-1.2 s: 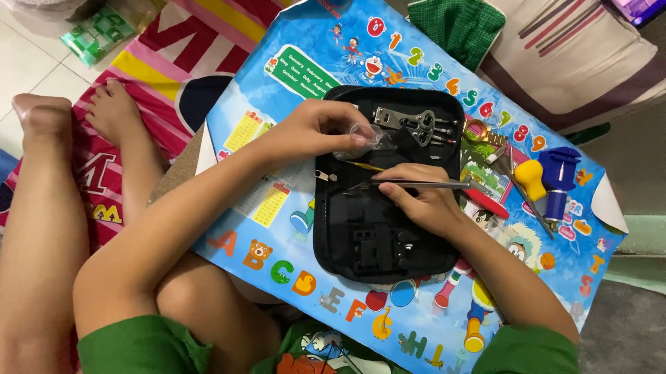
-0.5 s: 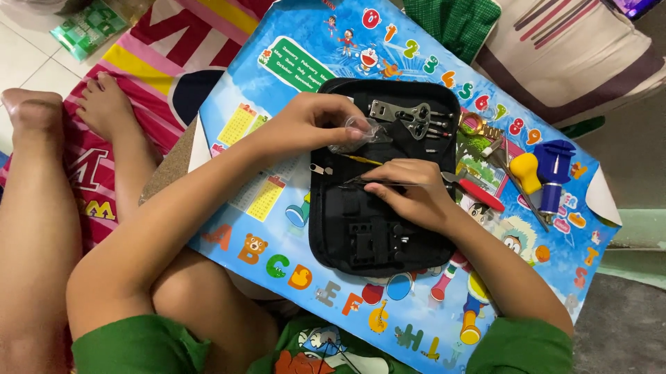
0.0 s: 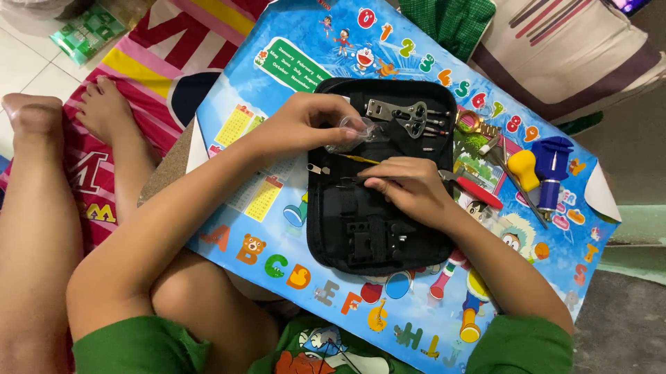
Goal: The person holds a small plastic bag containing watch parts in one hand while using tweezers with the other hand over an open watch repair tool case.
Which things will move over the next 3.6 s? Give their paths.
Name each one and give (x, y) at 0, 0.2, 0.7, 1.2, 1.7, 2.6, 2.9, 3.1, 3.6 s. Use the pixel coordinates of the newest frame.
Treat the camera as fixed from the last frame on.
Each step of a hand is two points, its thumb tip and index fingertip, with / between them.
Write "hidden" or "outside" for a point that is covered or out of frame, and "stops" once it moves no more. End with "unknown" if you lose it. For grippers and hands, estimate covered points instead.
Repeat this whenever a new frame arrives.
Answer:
small clear plastic bag: (355, 132) (354, 132) (354, 145) (355, 150) (356, 147) (357, 146) (362, 151) stops
metal tweezers: (393, 177) (406, 170) (437, 144) (425, 143) (402, 178) (423, 181) (421, 179) stops
left hand: (358, 135)/(365, 126) (359, 136)/(365, 127) (360, 155)/(370, 141) (361, 162)/(370, 146) (361, 157)/(368, 142) (362, 156)/(368, 143) (364, 162)/(369, 148) stops
right hand: (365, 175)/(359, 177) (372, 172)/(364, 174) (417, 141)/(394, 140) (402, 138)/(380, 140) (366, 177)/(361, 172) (400, 176)/(382, 165) (402, 173)/(384, 159) (402, 170)/(384, 154) (387, 172)/(371, 158)

